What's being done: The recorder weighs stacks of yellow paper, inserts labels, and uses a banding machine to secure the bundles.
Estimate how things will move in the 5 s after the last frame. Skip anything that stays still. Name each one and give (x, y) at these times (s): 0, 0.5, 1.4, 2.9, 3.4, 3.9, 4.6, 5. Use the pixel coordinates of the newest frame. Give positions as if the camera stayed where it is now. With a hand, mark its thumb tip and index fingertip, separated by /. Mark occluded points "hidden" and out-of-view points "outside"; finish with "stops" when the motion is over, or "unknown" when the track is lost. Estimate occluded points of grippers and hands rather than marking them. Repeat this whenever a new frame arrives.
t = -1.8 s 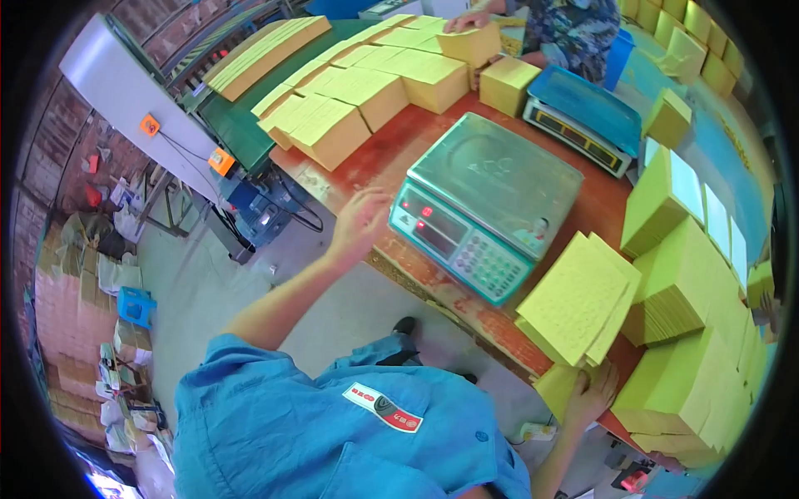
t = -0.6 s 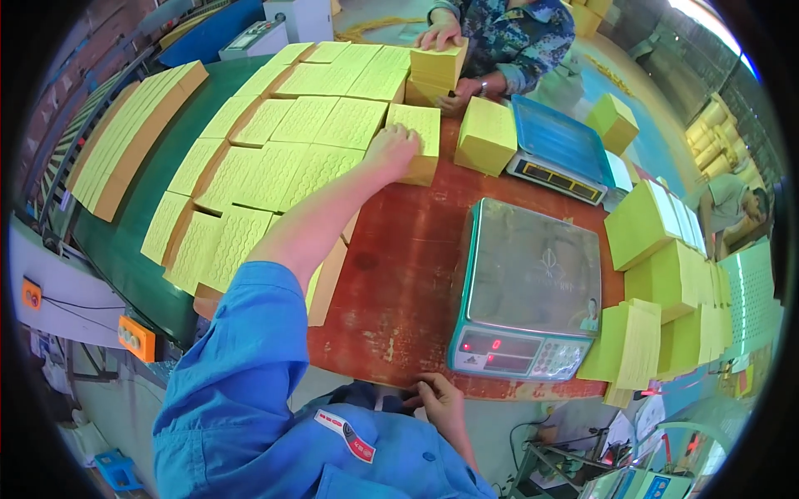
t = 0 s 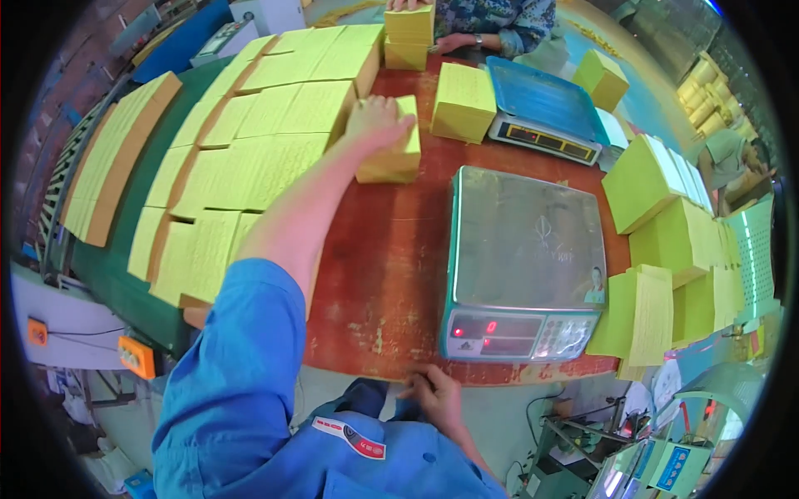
yellow paper stack: (390, 141) (364, 370) (539, 232) (533, 275) stops
yellow paper stack: (285, 278) (285, 278) (285, 278) (352, 369) (517, 255) (567, 162) (578, 183) (563, 217)
left hand: (411, 121)/(389, 107) (379, 373)/(356, 326) (452, 257)/(491, 261) (326, 401)/(317, 366) (382, 321)/(422, 251) (556, 122)/(533, 132) (550, 141)/(525, 147) (315, 234)/(344, 235)
right hand: (416, 379)/(410, 373) (398, 390)/(372, 377) (546, 264)/(555, 211) (370, 380)/(391, 327) (613, 278)/(560, 272) (608, 176)/(588, 185) (608, 197)/(586, 196) (599, 345)/(592, 333)

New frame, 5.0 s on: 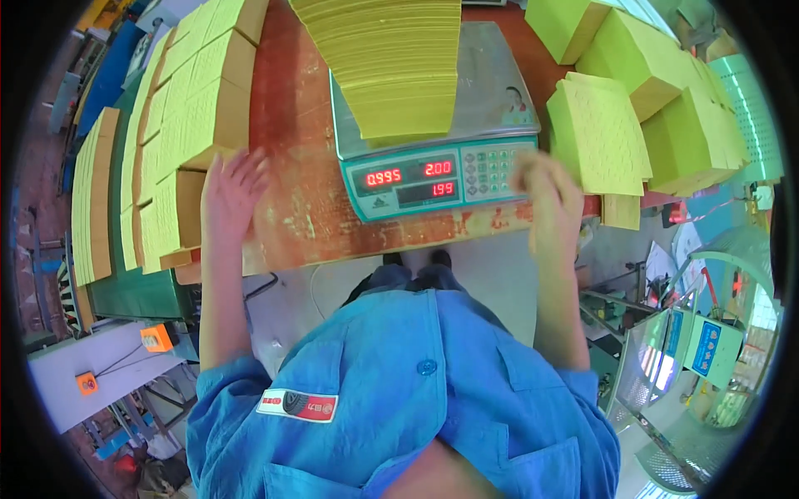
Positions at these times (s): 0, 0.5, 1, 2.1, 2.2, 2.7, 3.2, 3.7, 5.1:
yellow paper stack: (399, 107) (399, 107) (399, 107) (399, 107) (399, 107) (399, 107) (399, 107) (399, 107) (416, 175)
yellow paper stack: (381, 37) (381, 37) (381, 37) (381, 37) (381, 37) (381, 37) (381, 37) (381, 37) (382, 84)
thin sheaf of yellow paper: hidden hidden outside (475, 121) (515, 148) (641, 129) (612, 123) (600, 126) (600, 126)
left hand: (219, 158)/(249, 149) (307, 184)/(324, 182) outside (415, 214)/(437, 207) (465, 251)/(489, 238) (569, 153)/(562, 166) (582, 140)/(576, 157) (327, 155)/(338, 153) (283, 52)/(322, 45)
right hand: (535, 174)/(521, 162) (536, 242)/(524, 239) (527, 249)/(516, 247) (584, 201)/(507, 133) (580, 205)/(548, 142) (657, 141)/(654, 107) (633, 126)/(626, 94) (650, 140)/(658, 102) (434, 180)/(406, 175)

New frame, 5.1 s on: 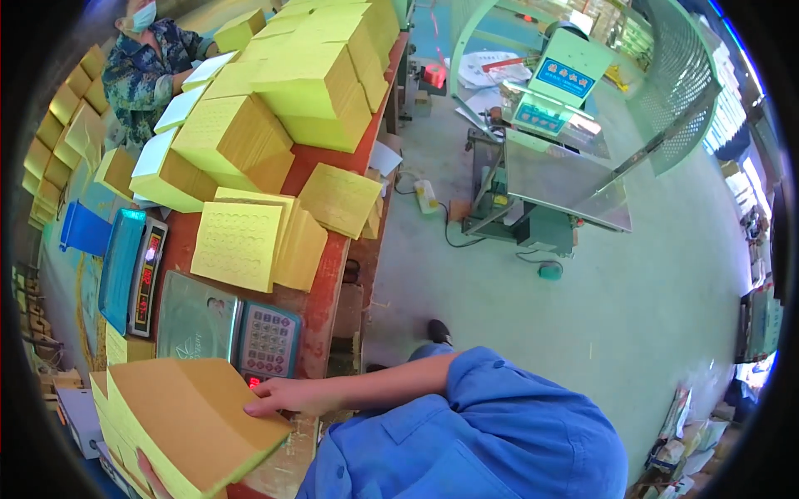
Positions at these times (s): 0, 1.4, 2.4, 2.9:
yellow paper stack: (237, 422) (570, 189) (554, 202) (569, 199)
yellow paper stack: (169, 430) (562, 152) (571, 162) (572, 166)
left hand: (146, 449)/(149, 421) (546, 168)/(538, 154) (539, 240)/(534, 230) (550, 226)/(539, 208)
right hand: (247, 408)/(246, 415) (611, 247)/(608, 243) (573, 235)/(571, 226) (590, 334)/(592, 331)

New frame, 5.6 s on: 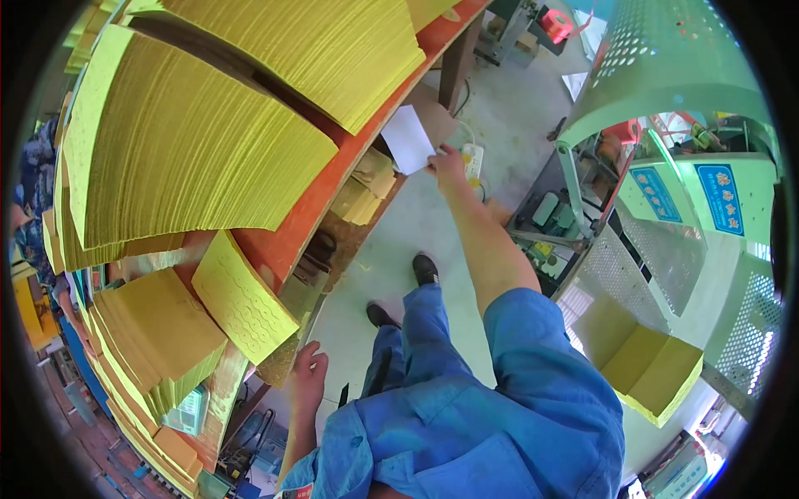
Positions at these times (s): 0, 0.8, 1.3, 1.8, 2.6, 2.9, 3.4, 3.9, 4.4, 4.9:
bunch of white label sheets: (407, 138) (407, 138) (425, 109) outside (142, 441) (135, 379) (134, 403) stops
white label sheet: hidden hidden hidden hidden (135, 392) (140, 404) (229, 399) (228, 398) (247, 405) (215, 458)
white label sheet: hidden hidden hidden hidden hidden hidden hidden (138, 372) (119, 379) (192, 447)
left hand: (322, 359)/(315, 347) (349, 348)/(342, 334) (347, 352)/(338, 338) (282, 469)/(259, 432) (137, 398)/(138, 385) (136, 354)/(140, 348) (165, 382)/(147, 371) (137, 377)/(141, 375) (126, 390)/(125, 386) (254, 476)/(233, 471)
right hand: (429, 157)/(436, 145) (436, 139)/(439, 126) (444, 117)/(446, 110) (334, 405)/(326, 400) (143, 401)/(144, 400) (149, 405)/(150, 404) (244, 405)/(238, 397) (249, 407)/(250, 407) (270, 414)/(269, 414) (220, 456)/(210, 455)

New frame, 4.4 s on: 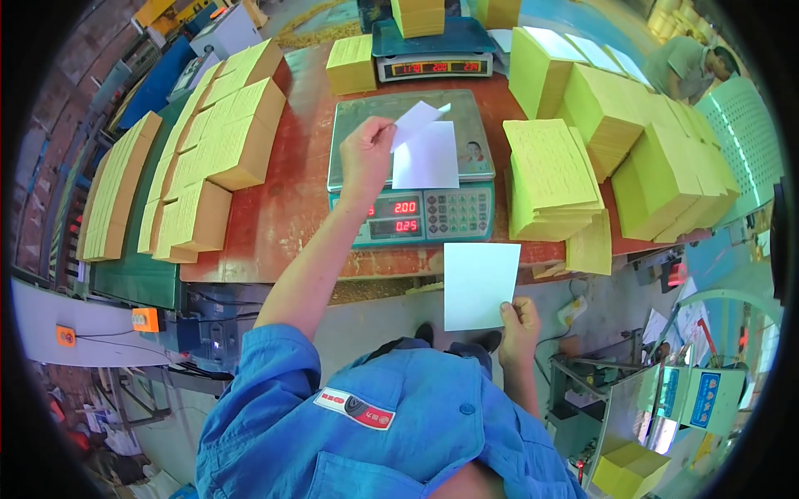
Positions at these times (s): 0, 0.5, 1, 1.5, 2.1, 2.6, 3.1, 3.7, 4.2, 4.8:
yellow paper stack: (613, 472) (613, 472) (613, 472) (613, 472) (613, 472) (613, 472) (613, 472) (607, 476) (581, 462) (600, 448)
yellow paper stack: (640, 469) (640, 469) (640, 469) (640, 469) (640, 469) (640, 469) (640, 469) (633, 473) (609, 463) (631, 423)
white label sheet: (479, 286) (497, 285) (615, 406) outside (568, 490) (566, 493) (563, 496) (615, 461) (565, 482) outside
white label sheet: (416, 124) (456, 252) (585, 403) (643, 455) (647, 470) (646, 466) (649, 460) (641, 474) (629, 482) (636, 407)
left hand: (393, 133)/(394, 130) (473, 339)/(480, 313) (586, 399)/(576, 404) (652, 445)/(648, 447) (657, 457)/(654, 457) (655, 459)/(654, 456) (659, 455)/(663, 448) (646, 474)/(654, 471) (632, 481)/(635, 484) (643, 410)/(646, 405)
right hand: (504, 307)/(505, 307) (516, 288)/(517, 277) (604, 434)/(604, 439) outside (556, 498)/(559, 496) outside outside (616, 467)/(622, 458) (569, 477)/(567, 478) (593, 492)/(593, 493)

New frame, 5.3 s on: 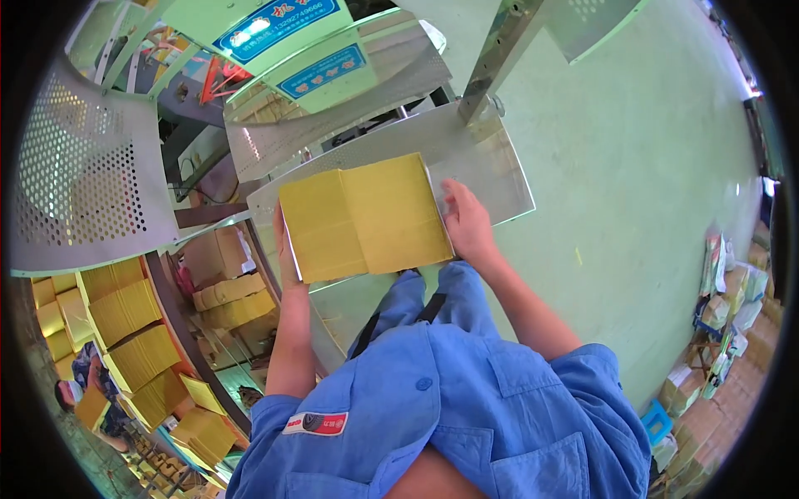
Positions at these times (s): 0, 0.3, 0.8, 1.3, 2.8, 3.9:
yellow paper stack: (397, 213) (396, 214) (396, 215) (395, 213) (458, 111) (418, 167)
yellow paper stack: (321, 227) (321, 226) (320, 227) (320, 227) (357, 140) (357, 191)
left hand: (289, 222)/(285, 200) (285, 222)/(293, 204) (282, 223)/(299, 209) (286, 218)/(304, 210) (342, 173)/(335, 147) (318, 183)/(338, 182)
right hand: (457, 211)/(448, 184) (439, 209)/(430, 198) (437, 201)/(427, 196) (424, 192)/(415, 188) (362, 147)/(356, 71) (456, 146)/(466, 158)

